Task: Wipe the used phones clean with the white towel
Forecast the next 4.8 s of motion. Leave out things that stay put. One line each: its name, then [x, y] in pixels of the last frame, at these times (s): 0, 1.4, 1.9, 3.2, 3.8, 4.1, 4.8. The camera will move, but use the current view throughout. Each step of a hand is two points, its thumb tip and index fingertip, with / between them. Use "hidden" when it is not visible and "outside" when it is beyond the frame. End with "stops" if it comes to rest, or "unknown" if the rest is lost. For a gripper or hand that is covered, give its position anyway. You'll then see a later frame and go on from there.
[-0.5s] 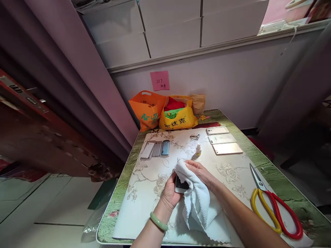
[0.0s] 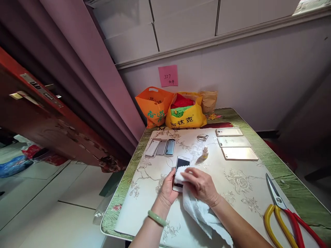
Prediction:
white towel: [199, 208] hidden [199, 204] [211, 215] [205, 214] [209, 202] [207, 205]
gold phone with cracked screen and ring holder: [181, 172] [181, 175] [178, 181] [180, 174] [184, 176] [185, 181] [183, 180]
left hand: [177, 168]/[182, 167] [175, 168]/[180, 167] [174, 169]/[180, 169] [176, 168]/[183, 168] [181, 171]/[187, 171] [182, 172]/[187, 173] [179, 170]/[184, 171]

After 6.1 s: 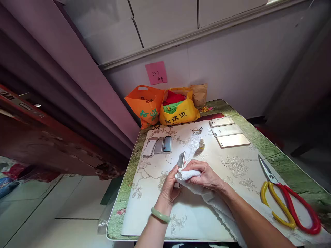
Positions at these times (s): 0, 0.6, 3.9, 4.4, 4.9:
white towel: [208, 196] [205, 201] [226, 197] [211, 196] [222, 195]
gold phone with cracked screen and ring holder: [180, 166] [182, 169] [179, 168] [169, 168] [175, 169]
left hand: [179, 165]/[183, 166] [180, 165]/[185, 165] [175, 162]/[187, 169] [163, 163]/[173, 157] unknown
right hand: [188, 179]/[184, 172] [186, 197]/[180, 187] [182, 194]/[177, 190] [193, 170]/[190, 165] [184, 184]/[180, 178]

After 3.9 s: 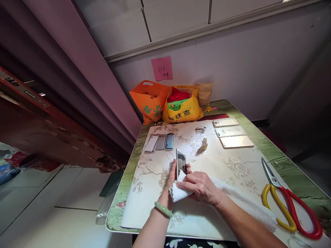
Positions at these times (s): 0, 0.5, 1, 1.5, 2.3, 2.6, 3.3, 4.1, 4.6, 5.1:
white towel: [228, 196] [212, 195] [223, 194] [223, 197] [222, 198] [211, 195] [210, 196] [218, 203] [224, 196] [213, 197]
gold phone with cracked screen and ring holder: [181, 165] [170, 165] [177, 166] [184, 167] [184, 165] [185, 177] [185, 176] [180, 165] [179, 165] [187, 176]
left hand: [177, 159]/[189, 167] [164, 159]/[175, 154] unknown
right hand: [183, 191]/[178, 187] [195, 169]/[192, 163] [185, 181]/[181, 176] [183, 191]/[178, 186] [184, 187]/[178, 179] [197, 165]/[197, 154] [197, 164]/[196, 154] [184, 186]/[182, 180] [184, 189]/[180, 178] [201, 159]/[201, 151]

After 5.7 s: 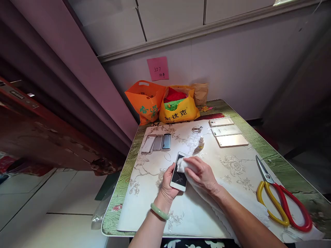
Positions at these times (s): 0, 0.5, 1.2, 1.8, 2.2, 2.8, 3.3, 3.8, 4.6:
gold phone with cracked screen and ring holder: [179, 174] [179, 167] [185, 165] [178, 169] [179, 169] [175, 166] [187, 175] [190, 180] [185, 176]
left hand: [177, 163]/[182, 163] [175, 163]/[184, 162] [179, 165]/[186, 165] [174, 162]/[179, 159] [172, 161]/[179, 160] [170, 162]/[182, 157] [184, 166]/[191, 164] [189, 171]/[187, 157] [186, 170]/[193, 165]
right hand: [188, 169]/[184, 161] [182, 190]/[176, 184] [183, 183]/[177, 176] [192, 169]/[187, 163] [192, 164]/[189, 158] [187, 184]/[182, 176] [198, 156]/[199, 150] [194, 164]/[192, 157] [197, 156]/[197, 153]

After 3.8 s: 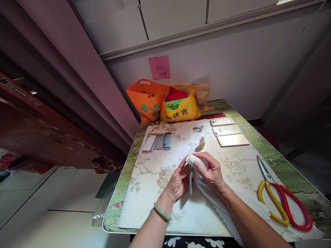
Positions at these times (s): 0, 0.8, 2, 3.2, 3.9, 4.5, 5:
white towel: [212, 195] [211, 192] [212, 203] [210, 195] [210, 195] [215, 203] [229, 204]
gold phone with cracked screen and ring holder: [190, 179] [185, 174] [179, 167] [186, 176] [187, 177] [175, 167] [183, 164]
left hand: [190, 170]/[188, 156] [186, 168]/[193, 164] [174, 162]/[184, 159] [185, 164]/[192, 168] [186, 164]/[194, 167] [169, 159]/[178, 156] [189, 171]/[181, 154]
right hand: [194, 163]/[193, 156] [198, 155]/[197, 153] [183, 196]/[176, 190] [194, 162]/[192, 156] [193, 162]/[191, 157] [179, 200]/[178, 198] [201, 162]/[194, 162]

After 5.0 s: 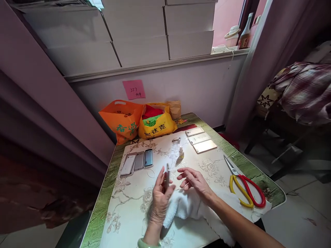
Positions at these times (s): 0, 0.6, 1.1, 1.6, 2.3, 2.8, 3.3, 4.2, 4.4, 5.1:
gold phone with cracked screen and ring holder: [167, 178] [213, 157] stops
white phone: [128, 165] [128, 165] [128, 165] [128, 165] [128, 165] [128, 165] [128, 165] [129, 165] [135, 160] [139, 162]
left hand: [174, 184]/[165, 169] [190, 196]/[186, 182] [189, 196]/[187, 185] [188, 195]/[185, 185] [188, 194]/[185, 185] [188, 194]/[185, 186] [179, 187]/[184, 184] [130, 171]/[126, 170] [138, 164]/[131, 165] [132, 167]/[126, 169]
right hand: [182, 172]/[177, 174] [217, 153]/[218, 153] [217, 151]/[220, 150] [225, 154]/[229, 152] [218, 160]/[221, 157] [217, 157]/[216, 157] [186, 163]/[183, 166] [164, 180]/[165, 188] stops

